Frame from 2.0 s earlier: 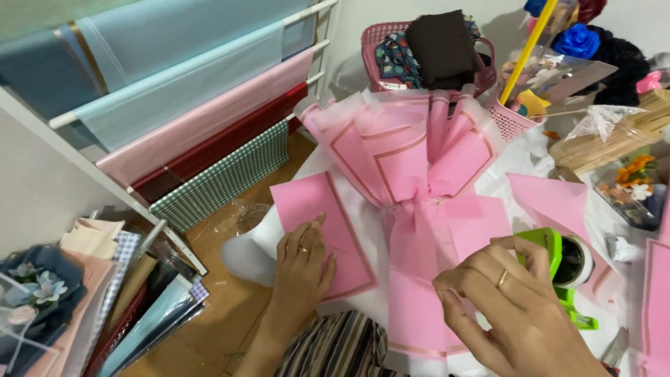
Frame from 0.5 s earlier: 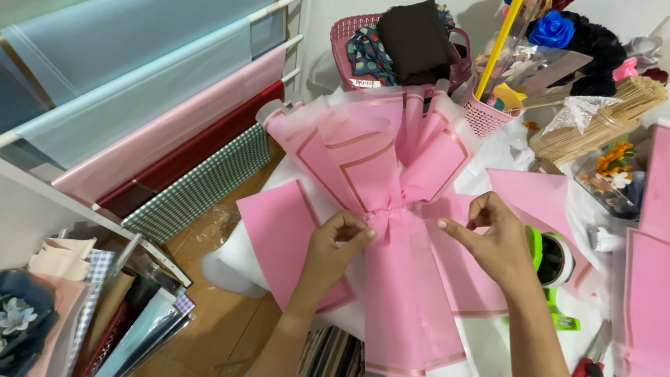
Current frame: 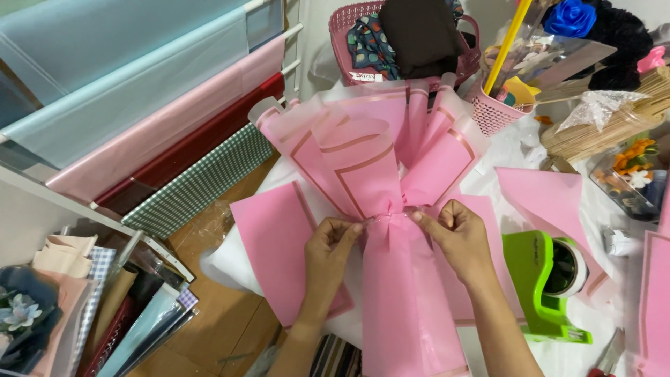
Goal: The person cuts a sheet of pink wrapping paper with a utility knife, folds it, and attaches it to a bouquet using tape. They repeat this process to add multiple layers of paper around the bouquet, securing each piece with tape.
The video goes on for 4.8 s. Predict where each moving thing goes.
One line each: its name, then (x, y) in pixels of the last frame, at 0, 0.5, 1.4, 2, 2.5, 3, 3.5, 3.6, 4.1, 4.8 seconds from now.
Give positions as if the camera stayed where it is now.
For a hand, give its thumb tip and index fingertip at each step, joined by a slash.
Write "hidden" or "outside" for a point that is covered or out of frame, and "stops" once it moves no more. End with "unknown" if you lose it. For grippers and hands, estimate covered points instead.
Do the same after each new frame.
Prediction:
clear tape strip: (387, 216) (385, 217) (387, 216) (387, 217) (387, 216) (403, 213) (403, 211) (402, 212) (396, 211) (394, 209)
right hand: (416, 217)/(448, 230) (411, 210)/(443, 228) (414, 208)/(445, 224) (415, 213)/(442, 224) (414, 216)/(441, 226) (454, 214)/(449, 207) (452, 212)/(465, 197) (449, 212)/(462, 198) (428, 212)/(438, 201) (426, 206)/(424, 208)

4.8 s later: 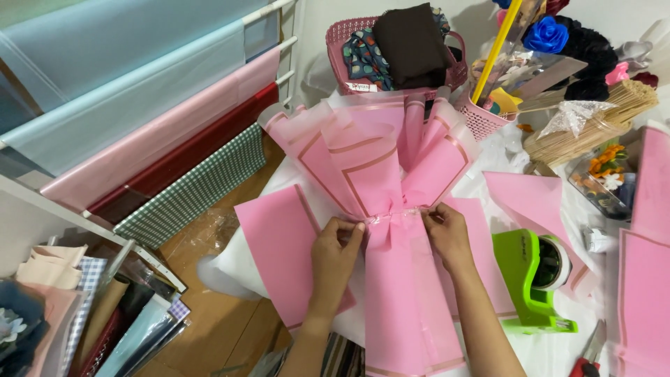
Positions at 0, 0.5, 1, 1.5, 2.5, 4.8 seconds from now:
pink paper bouquet wrap: (390, 212) (391, 213) (391, 212) (389, 221) (422, 257) (422, 257)
pink gold-bordered wrapping sheet: (479, 253) (479, 253) (479, 253) (479, 253) (479, 253) (454, 321)
clear tape strip: (393, 215) (393, 216) (392, 214) (390, 222) (421, 264) (421, 264)
left hand: (364, 227)/(360, 230) (357, 225)/(353, 227) (355, 222)/(351, 221) (345, 222)/(347, 217) (227, 282)/(228, 288) (373, 278)/(354, 269)
right hand: (421, 212)/(420, 214) (415, 211)/(413, 215) (412, 210)/(411, 213) (416, 207)/(413, 212) (429, 326)/(441, 289) (411, 317)/(421, 290)

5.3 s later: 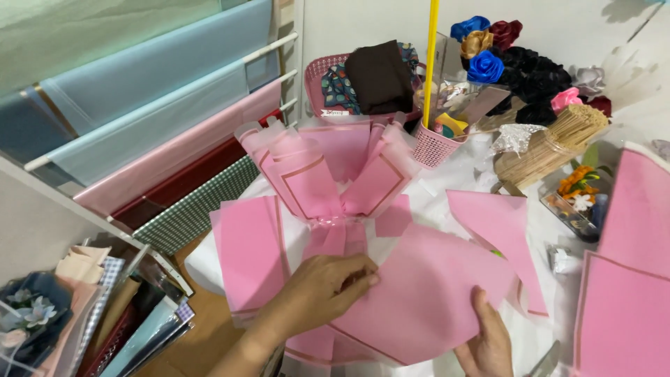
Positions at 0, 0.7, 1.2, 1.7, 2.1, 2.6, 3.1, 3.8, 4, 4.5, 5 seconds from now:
pink paper bouquet wrap: (333, 209) (333, 209) (333, 209) (333, 209) (333, 209) (333, 209) (333, 209) (333, 209) (333, 209) (339, 230) (334, 228)
pink gold-bordered wrapping sheet: (424, 293) (413, 317) (419, 351) outside outside outside outside (444, 358) (428, 330) (430, 320) (412, 334)
left hand: (373, 279)/(367, 275) (424, 327)/(423, 268) (430, 330)/(433, 327) (453, 346)/(449, 326) outside/(501, 365) (483, 313)/(456, 321) (475, 309)/(467, 315) (440, 272)/(434, 282) (419, 252)/(422, 259) (343, 231)/(350, 236) (327, 235)/(329, 239)
right hand: (481, 292)/(459, 275) (440, 328)/(429, 308) (451, 313)/(453, 292) (487, 332)/(480, 308) (538, 349)/(512, 313) (514, 332)/(512, 303) (493, 313)/(500, 290) (439, 273)/(443, 271) (423, 252)/(424, 249) (405, 247)/(403, 247) (390, 268)/(387, 265)

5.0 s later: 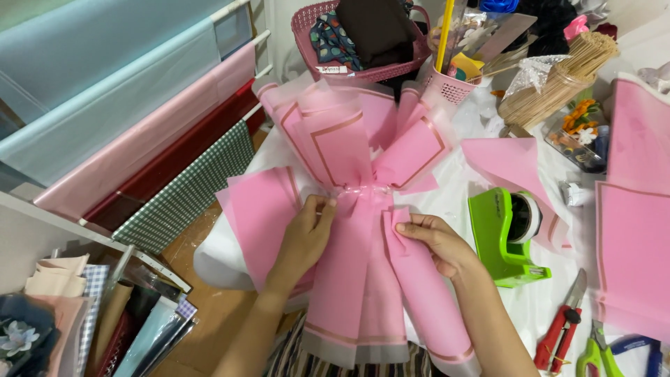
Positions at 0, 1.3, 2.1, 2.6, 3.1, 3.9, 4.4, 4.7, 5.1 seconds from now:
pink paper bouquet wrap: (360, 188) (357, 179) (362, 167) (362, 165) (361, 165) (358, 164) (364, 166) (368, 169) (375, 187)
pink gold-bordered wrapping sheet: (429, 285) (399, 270) (391, 267) (390, 267) (391, 267) (397, 264) (400, 262) (402, 266) (397, 272)
left hand: (335, 203)/(333, 208) (382, 221)/(388, 207) (388, 221)/(383, 213) (388, 213)/(380, 211) (389, 216)/(383, 201) (388, 216)/(382, 199) (388, 217)/(385, 199) (384, 217)/(383, 203) (381, 219)/(379, 212)
right hand: (395, 228)/(391, 226) (384, 203)/(388, 201) (401, 216)/(385, 190) (394, 213)/(390, 185) (396, 210)/(390, 182) (401, 207)/(393, 176) (449, 212)/(440, 199) (544, 226)/(543, 212) (522, 234)/(540, 214)

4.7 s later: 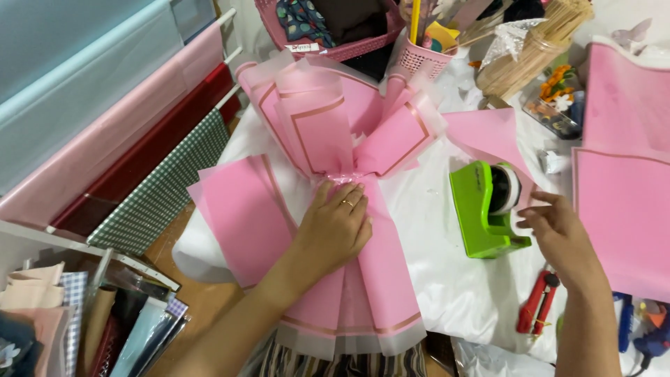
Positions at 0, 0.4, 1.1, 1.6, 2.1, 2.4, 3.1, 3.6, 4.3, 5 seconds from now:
clear tape strip: hidden (508, 210) (515, 253) (520, 263) (483, 275) (397, 216) (348, 185) (344, 186) (348, 189) (353, 194)
left hand: (366, 214)/(365, 200) (363, 218)/(361, 209) (359, 217)/(358, 209) (359, 217)/(361, 206) (359, 221)/(354, 214) (361, 227)/(357, 206) (370, 224)/(358, 210) (373, 226)/(359, 205) (378, 231)/(362, 206) (375, 233)/(353, 205)
right hand: (531, 210)/(529, 195) (509, 219)/(526, 197) (523, 286)/(518, 275) (526, 272)/(528, 278) (487, 277)/(487, 291) (406, 217)/(404, 227) (353, 183)/(365, 197) (355, 184)/(369, 195) (357, 191)/(358, 198) (390, 207)/(368, 202)

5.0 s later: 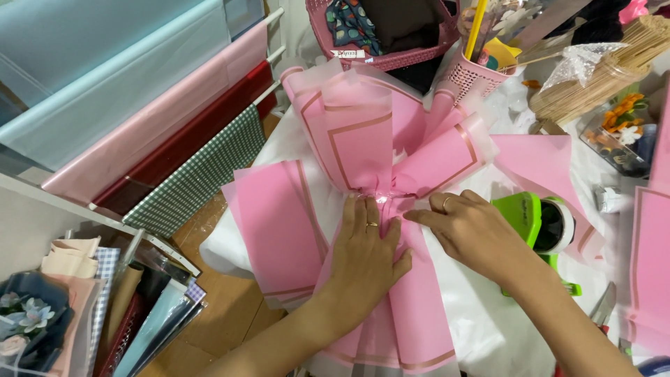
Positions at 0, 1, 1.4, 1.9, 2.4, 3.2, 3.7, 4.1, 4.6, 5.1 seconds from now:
pink gold-bordered wrapping sheet: (420, 293) (423, 295) (422, 295) (416, 300) (408, 299) (418, 296) (418, 295) (413, 299) (408, 301) (417, 294)
clear tape strip: (393, 203) (401, 203) (422, 205) (424, 212) (423, 209) (408, 208) (406, 208) (396, 213) (392, 202) (392, 202)
left hand: (411, 247)/(391, 215) (416, 249)/(397, 226) (413, 247)/(396, 230) (412, 248)/(401, 224) (410, 252)/(402, 222) (401, 242)/(401, 214) (399, 238)/(402, 215) (387, 238)/(396, 217) (379, 233)/(392, 211) (396, 224)/(400, 205)
right hand: (431, 222)/(408, 214) (422, 214)/(415, 221) (432, 230)/(436, 214) (427, 222)/(429, 224) (419, 220)/(426, 218) (404, 214)/(413, 222) (420, 226)/(407, 218) (416, 224)/(404, 216) (415, 219)/(407, 214) (447, 228)/(428, 211)

